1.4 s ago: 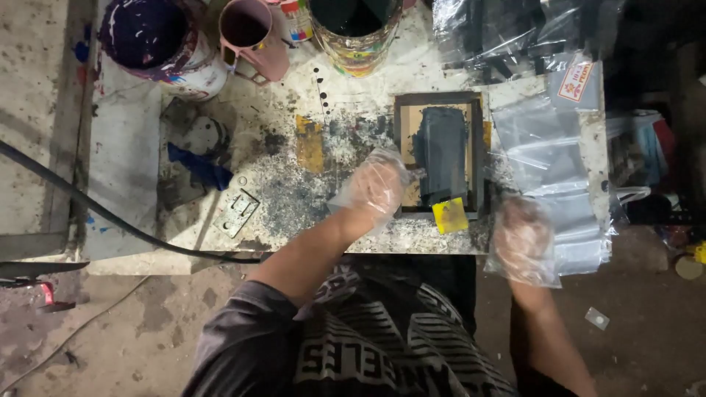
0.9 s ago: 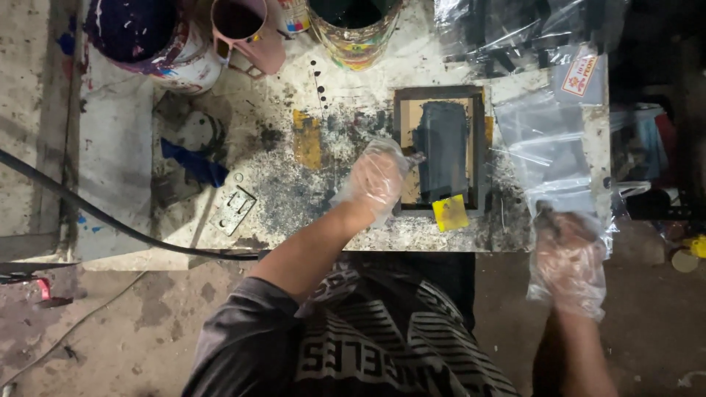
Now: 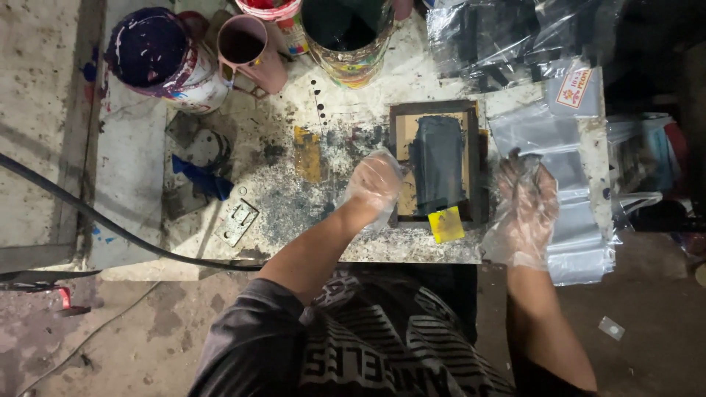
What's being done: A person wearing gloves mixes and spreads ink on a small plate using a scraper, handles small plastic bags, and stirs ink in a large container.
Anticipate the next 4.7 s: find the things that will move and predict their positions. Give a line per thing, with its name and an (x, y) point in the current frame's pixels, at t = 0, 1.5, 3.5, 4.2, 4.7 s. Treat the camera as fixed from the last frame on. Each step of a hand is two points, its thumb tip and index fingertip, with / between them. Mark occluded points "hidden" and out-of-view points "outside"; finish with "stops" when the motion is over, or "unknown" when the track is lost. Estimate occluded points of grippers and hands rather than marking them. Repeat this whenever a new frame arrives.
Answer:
wooden screen-printing frame with dark ink: (435, 163) (434, 159) (386, 166) stops
left hand: (389, 192)/(389, 179) (303, 187)/(304, 189) (347, 187)/(343, 185) (346, 198)/(340, 204) (335, 213)/(328, 193)
right hand: (534, 165)/(518, 151) (465, 208)/(469, 212) (439, 222)/(430, 226) (422, 221)/(417, 214) (423, 220)/(425, 217)

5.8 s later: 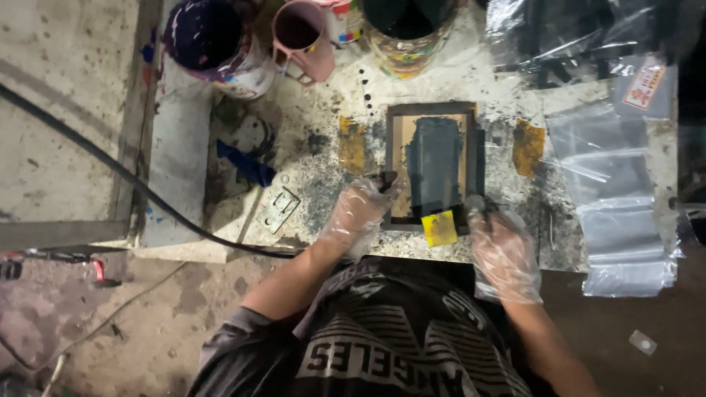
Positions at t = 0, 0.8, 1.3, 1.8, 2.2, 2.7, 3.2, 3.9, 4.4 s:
wooden screen-printing frame with dark ink: (430, 165) (426, 165) (421, 166) (416, 163) (421, 160) (427, 161) (431, 163) (434, 164) (436, 165)
yellow scraper: (439, 228) (427, 227) (446, 138) (459, 130) (451, 121) (446, 125) (445, 149) (447, 219) (449, 123)
left hand: (391, 186)/(373, 201) (363, 189)/(358, 185) (364, 202)/(348, 217) (348, 167)/(359, 174) (368, 203)/(360, 201) (369, 196)/(365, 199) (374, 199)/(371, 205) (371, 202)/(373, 201) (373, 209)/(383, 187)
right hand: (489, 217)/(476, 210) (440, 238)/(433, 236) (476, 128)/(468, 128) (475, 140)/(482, 131) (468, 136)/(465, 121) (468, 142)/(463, 128) (470, 167)/(465, 156) (486, 231)/(481, 223) (467, 129)/(462, 125)

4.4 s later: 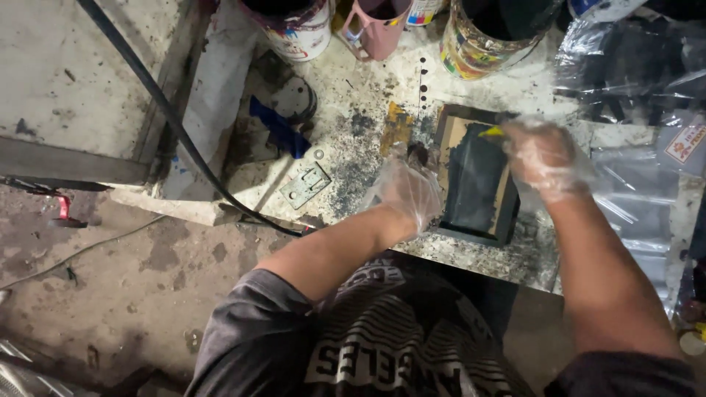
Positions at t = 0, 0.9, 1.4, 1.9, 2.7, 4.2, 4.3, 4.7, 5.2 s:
wooden screen-printing frame with dark ink: (480, 173) (480, 167) (480, 169) (478, 173) (479, 171) (482, 176) (482, 175) (502, 184) (488, 181)
yellow scraper: (493, 132) (473, 193) (467, 228) (490, 129) (467, 221) (475, 236) stops
left hand: (404, 204)/(417, 184) (409, 195)/(402, 207) (410, 201)/(406, 210) (399, 197)/(404, 213) (408, 196)/(406, 204) (410, 182)/(418, 195) (412, 175)/(429, 160) (409, 193)/(426, 162) (414, 168)/(431, 164)
right hand: (512, 143)/(508, 138) (533, 187)/(520, 185) (506, 211)/(495, 216) (501, 147)/(500, 148) (500, 205)/(484, 214) (590, 260)/(582, 251) (606, 276)/(584, 252) (593, 261)/(570, 231) (578, 275)/(565, 248)

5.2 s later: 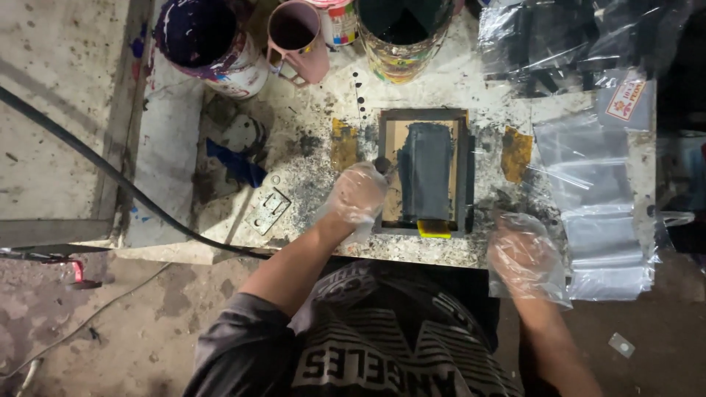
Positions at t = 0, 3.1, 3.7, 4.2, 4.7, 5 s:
wooden screen-printing frame with dark ink: (422, 172) (375, 167) (364, 165) stops
yellow scraper: (435, 228) (435, 228) (371, 219) (373, 144) (405, 129) (383, 131)
left hand: (353, 173)/(366, 166) (333, 166)/(321, 184) (286, 172)/(317, 172) (289, 172)/(308, 181) (300, 190)/(298, 194) (292, 165)/(297, 181)
right hand: (531, 248)/(511, 224) (489, 228)/(496, 207) (402, 209)/(375, 217) (407, 170)/(391, 139) (420, 130)/(419, 135) (411, 124)/(406, 132)

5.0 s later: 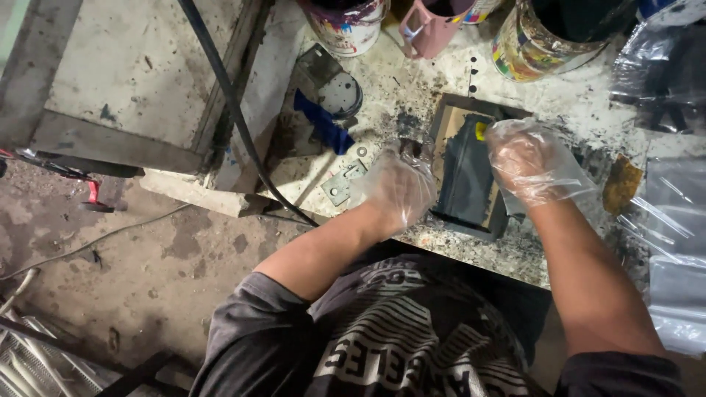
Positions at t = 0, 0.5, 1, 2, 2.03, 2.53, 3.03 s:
yellow scraper: (482, 131) (467, 198) (461, 221) (469, 143) (468, 147) (460, 211) (458, 221)
left hand: (392, 146)/(402, 166) (395, 159)/(401, 173) (389, 157)/(401, 169) (386, 156)/(410, 163) (384, 156)/(408, 164) (390, 172)/(400, 171) (394, 162)/(393, 171)
right hand: (529, 133)/(522, 140) (549, 243)/(505, 203) (542, 248)/(502, 224) (553, 166)/(495, 136) (552, 171)/(495, 142) (516, 217)/(493, 219) (548, 244)/(487, 214)

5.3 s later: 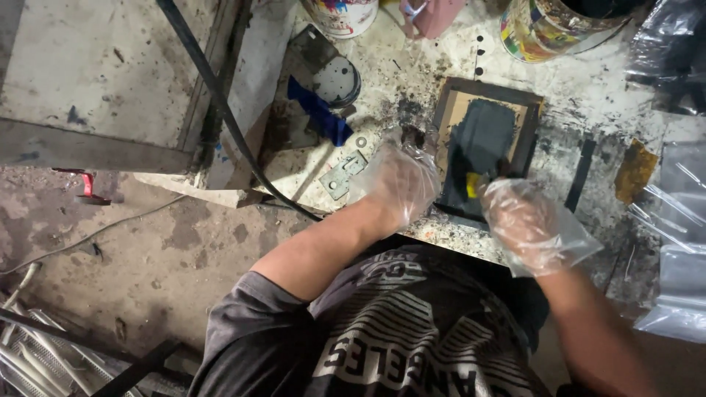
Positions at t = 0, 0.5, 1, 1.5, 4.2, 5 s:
wooden screen-printing frame with dark ink: (483, 152) (484, 152) (484, 157) (486, 152) (498, 167) (495, 163)
yellow scraper: (473, 185) (467, 214) (499, 108) (472, 182) (491, 230) (491, 230)
left hand: (409, 174)/(405, 185) (403, 177)/(399, 165) (407, 179)/(400, 189) (391, 159)/(392, 168) (434, 181)/(445, 151) (428, 178)/(435, 143)
right hand: (582, 238)/(511, 192) (515, 222)/(497, 217) (601, 178)/(541, 116) (600, 243)/(508, 192) (606, 239)/(606, 231) (579, 226)/(591, 222)

